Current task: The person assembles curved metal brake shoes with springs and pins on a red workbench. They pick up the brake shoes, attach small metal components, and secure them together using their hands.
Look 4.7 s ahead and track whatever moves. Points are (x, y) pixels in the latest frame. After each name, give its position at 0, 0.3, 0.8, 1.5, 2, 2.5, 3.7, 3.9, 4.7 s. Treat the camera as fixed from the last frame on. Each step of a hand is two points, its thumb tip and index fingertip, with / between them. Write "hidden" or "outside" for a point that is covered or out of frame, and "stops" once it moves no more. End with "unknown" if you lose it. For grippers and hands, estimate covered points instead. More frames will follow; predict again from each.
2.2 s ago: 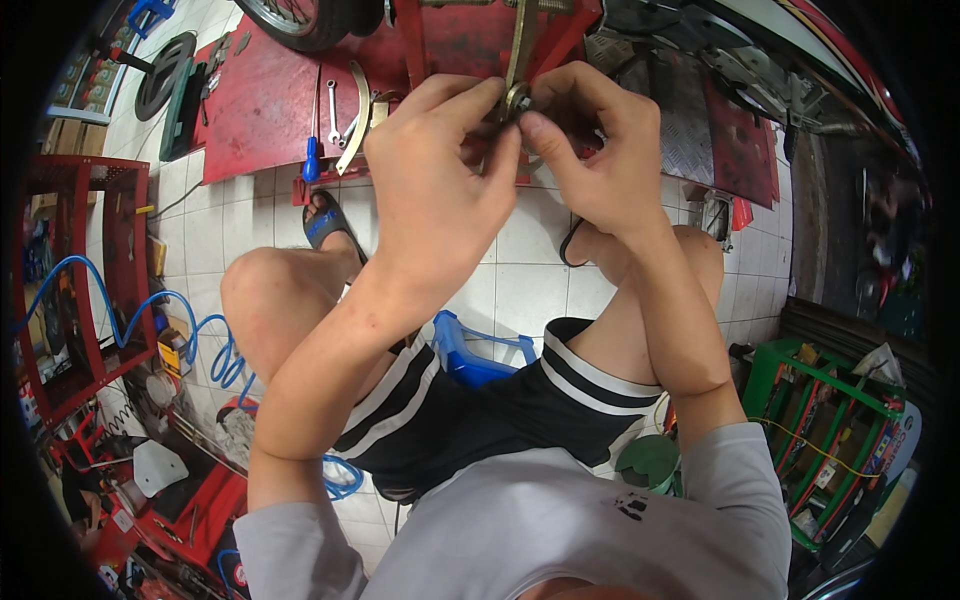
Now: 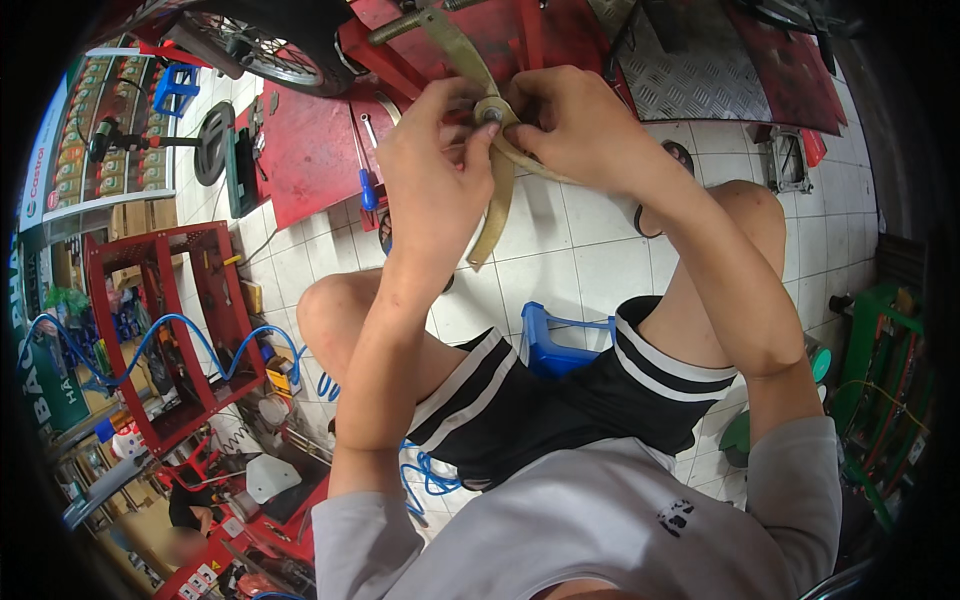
brass-coloured curved hinged metal arms: (498, 127) (482, 124) (483, 101) (495, 96) (495, 97) (495, 100) (493, 114) (495, 118) (507, 74)
small steel nut: (490, 115) (453, 88) (463, 85) (475, 86) (476, 89) (476, 90) (476, 108) (478, 109) hidden
left hand: (483, 120)/(479, 91) (450, 98)/(443, 77) (445, 93)/(439, 71) (466, 102)/(460, 83) (469, 106)/(459, 88) (467, 106)/(462, 88) (473, 127)/(470, 112) (471, 126)/(467, 112) (429, 125)/(429, 123)
right hand: (517, 132)/(519, 117) (502, 94)/(493, 108) (472, 106)/(447, 97) (489, 116)/(495, 124) (487, 123)/(483, 124) (487, 121)/(483, 129) (487, 137)/(504, 144) (490, 141)/(497, 144) (535, 72)/(533, 71)

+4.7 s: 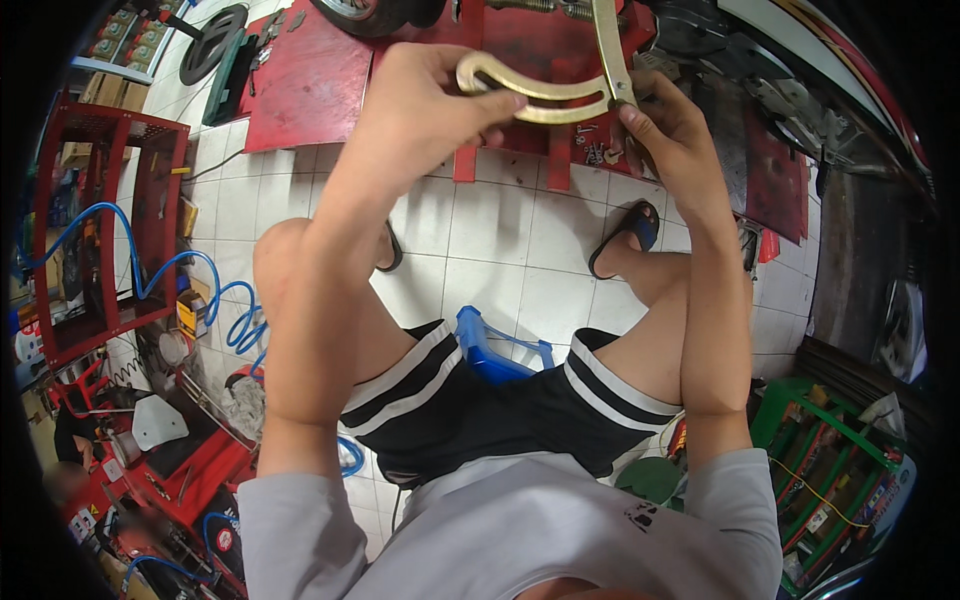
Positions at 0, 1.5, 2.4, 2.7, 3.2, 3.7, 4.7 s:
brass-coloured curved hinged metal arms: (600, 93) (612, 80) (572, 103) (558, 126) (561, 135) (575, 123) (679, 123)
left hand: (516, 100)/(508, 98) (575, 75)/(589, 65) (562, 103)/(562, 91) (539, 113)/(537, 88) (542, 112)/(546, 111) (549, 104)/(554, 100) (415, 82)/(408, 68)
right hand: (620, 102)/(611, 100) (615, 75)/(601, 85) (606, 89)/(560, 108) (568, 117)/(549, 119) (567, 112)/(553, 101) (593, 100)/(585, 81) (701, 110)/(689, 107)

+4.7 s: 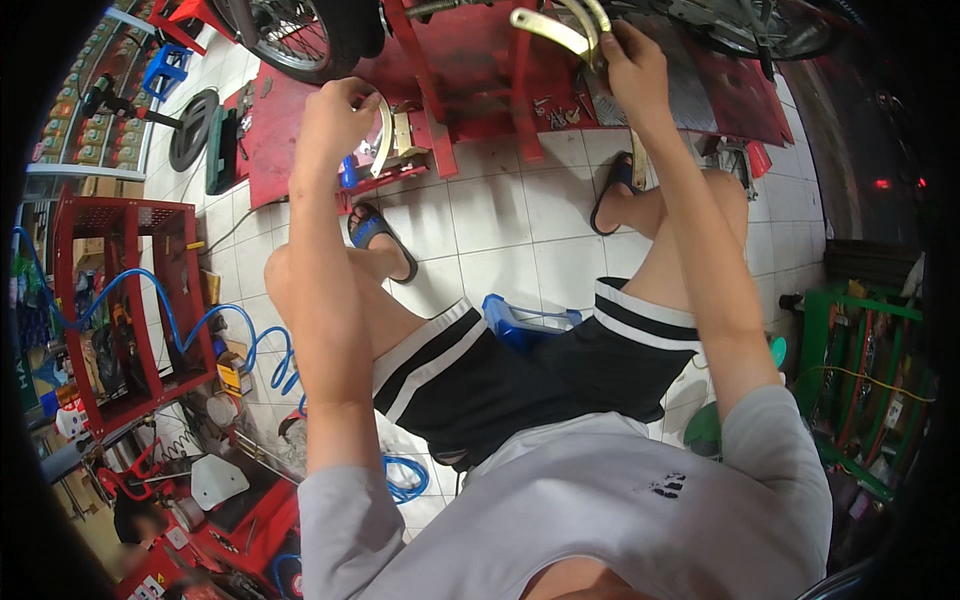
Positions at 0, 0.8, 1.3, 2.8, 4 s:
brass-coloured curved hinged metal arms: (594, 52) (526, 206) (496, 213) (504, 206) (527, 41)
silver bolt: (561, 115) (561, 115) (561, 115) (561, 110) (463, 58)
left hand: (377, 96)/(369, 89) (506, 141)/(509, 135) (531, 116)/(531, 114) (551, 114)/(553, 109) (448, 62)/(451, 53)
right hand: (605, 33)/(597, 36) (534, 204)/(524, 205) (500, 214)/(494, 213) (497, 203)/(494, 208) (494, 56)/(485, 57)

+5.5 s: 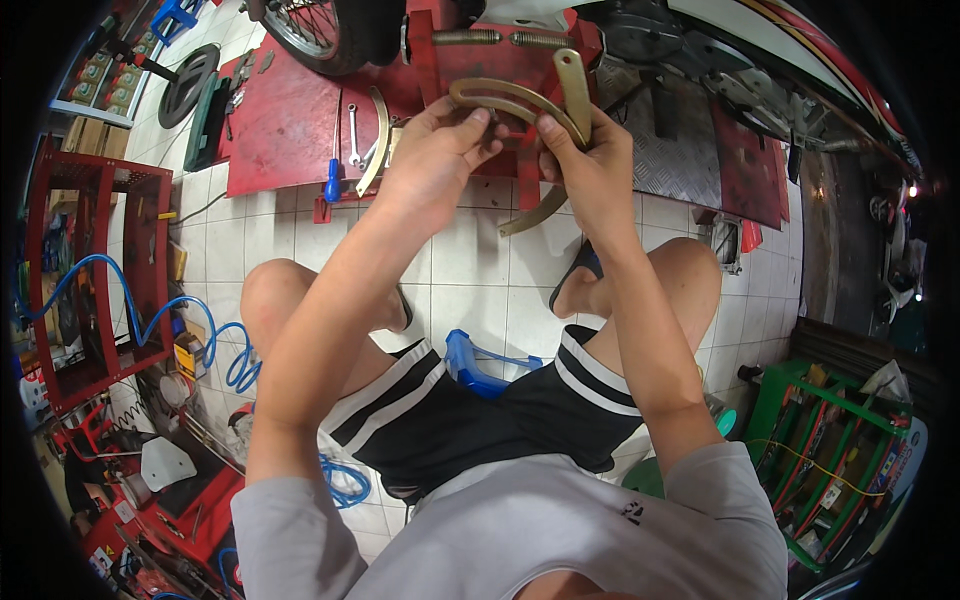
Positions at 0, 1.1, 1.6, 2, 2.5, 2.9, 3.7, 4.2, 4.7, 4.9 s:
brass-coloured curved hinged metal arms: (567, 127) (563, 139) (559, 140) (544, 144) (540, 152) (532, 150) (523, 168) (574, 163) (684, 190) (693, 194)
silver bolt: hidden (500, 90) (499, 92) (485, 93) (476, 94) (459, 90) (463, 123) (520, 135) (640, 149) (651, 153)
left hand: (485, 111)/(492, 99) (491, 100)/(494, 85) (488, 104)/(491, 91) (478, 105)/(474, 97) (480, 99)/(481, 86) (463, 94)/(460, 84) (471, 127)/(462, 123) (480, 117)/(460, 114) (520, 201)/(521, 193) (545, 167)/(548, 160)
right hand: (537, 120)/(538, 115) (565, 110)/(553, 131) (558, 110)/(545, 124) (544, 119)/(533, 125) (546, 112)/(530, 128) (541, 119)/(537, 118) (493, 169)/(535, 102) (563, 170)/(595, 117) (671, 189)/(709, 143) (684, 193)/(720, 151)

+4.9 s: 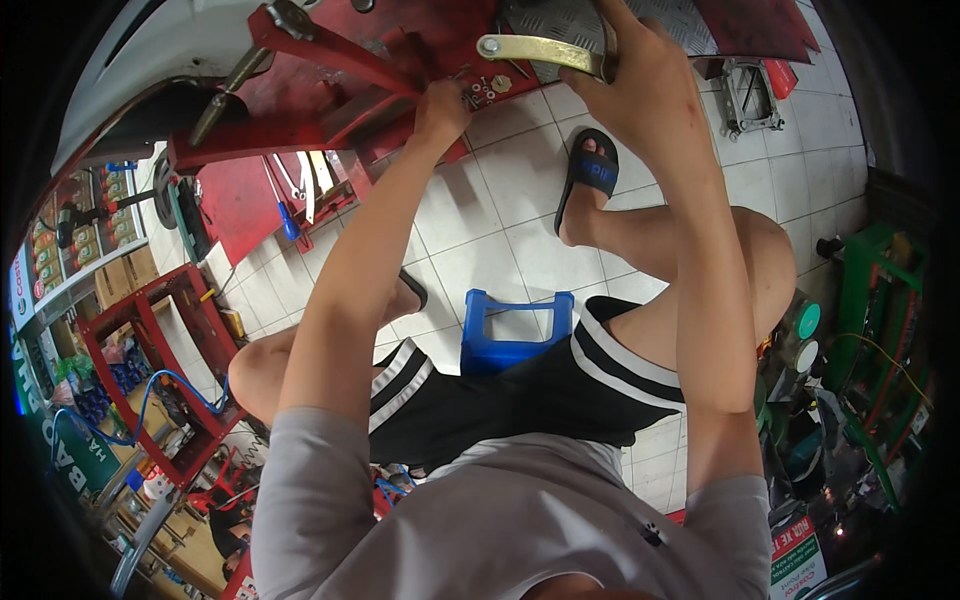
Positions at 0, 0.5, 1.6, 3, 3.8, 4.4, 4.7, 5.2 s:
brass-coloured curved hinged metal arms: (595, 63) (492, 144) (349, 153) (327, 170) (324, 169) (320, 145) stops
silver bolt: (490, 46) (379, 166) (260, 134) (251, 154) (259, 145) (274, 155) stops
left hand: (468, 100)/(470, 90) (414, 164)/(419, 136) (278, 136)/(277, 130) (282, 138)/(283, 128) (277, 134)/(281, 117) (280, 149)/(273, 143) (271, 198)/(262, 200) (383, 184)/(378, 167)
right hand: (581, 69)/outside (478, 151)/(462, 66) (347, 145)/(321, 83) (331, 169)/(301, 109) (323, 173)/(297, 110) (417, 114)/(424, 104) (472, 72)/(476, 62) (500, 72)/(501, 63)

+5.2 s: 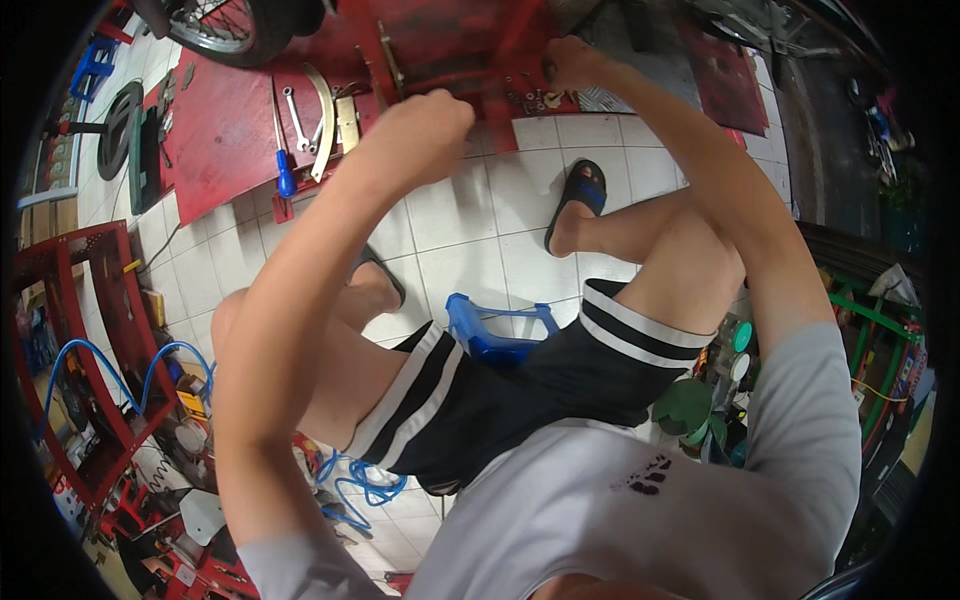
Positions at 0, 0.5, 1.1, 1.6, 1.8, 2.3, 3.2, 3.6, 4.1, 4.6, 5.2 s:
brass-coloured curved hinged metal arms: (398, 78) (398, 78) (398, 78) (398, 78) (398, 78) (398, 78) (381, 103) (380, 116) stops
silver bolt: hidden (619, 67) (611, 62) (604, 58) (595, 61) (575, 58) (413, 61) (379, 72) (377, 68) (371, 62) (363, 71)
left hand: (461, 145)/(451, 128) (515, 90)/(518, 90) (528, 82)/(532, 74) (570, 59)/(569, 48) (561, 66)/(557, 53) (540, 61)/(536, 55) (384, 113)/(367, 116) (374, 130)/(363, 148) (387, 128)/(374, 138) (384, 130)/(372, 144) (379, 134)/(366, 157)
right hand: (557, 86)/(555, 79) (609, 88)/(607, 73) (618, 70)/(620, 59) (610, 56)/(604, 47) (599, 55)/(588, 46) (575, 56)/(567, 41) (419, 60)/(411, 54) (389, 66)/(379, 68) (380, 67)/(370, 65) (382, 60)/(371, 59) (370, 66)/(361, 65)

